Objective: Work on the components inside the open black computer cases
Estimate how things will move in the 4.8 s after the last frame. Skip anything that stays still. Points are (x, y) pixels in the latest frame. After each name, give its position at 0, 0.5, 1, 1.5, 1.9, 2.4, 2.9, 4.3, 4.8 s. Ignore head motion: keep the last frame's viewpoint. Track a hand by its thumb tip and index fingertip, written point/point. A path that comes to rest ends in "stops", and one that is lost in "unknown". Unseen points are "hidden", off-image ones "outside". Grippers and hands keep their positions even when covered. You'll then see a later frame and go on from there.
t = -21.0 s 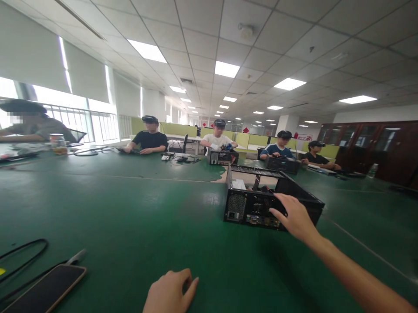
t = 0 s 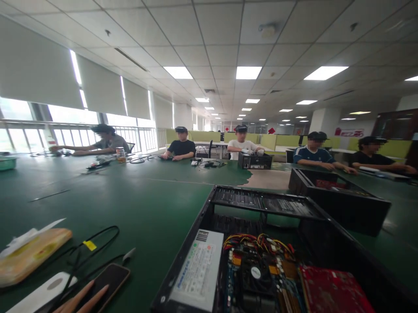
open black computer case with silver power supply and red card: (265, 261) (178, 187) (176, 184) (176, 184) (176, 184) (176, 184) (181, 182) (278, 289) (269, 284)

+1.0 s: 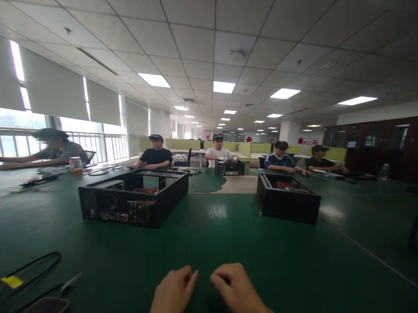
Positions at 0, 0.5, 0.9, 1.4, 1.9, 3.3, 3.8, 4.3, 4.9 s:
open black computer case with silver power supply and red card: (137, 197) (137, 197) (137, 197) (137, 197) (145, 194) (219, 279) stops
left hand: (195, 310)/outside (244, 302)/(243, 271) (217, 298)/(213, 267) (178, 199)/(170, 189) (176, 196)/(168, 195) outside (212, 273)/(216, 271) (210, 276)/(214, 272) (212, 275)/(214, 268)
right hand: (213, 279)/(214, 290) (228, 279)/(220, 285) (253, 287)/(249, 261) (246, 291)/(241, 267) (238, 289)/(233, 273) (255, 237)/(255, 233) (236, 285)/(230, 271) (236, 277)/(234, 267) (233, 282)/(232, 270)

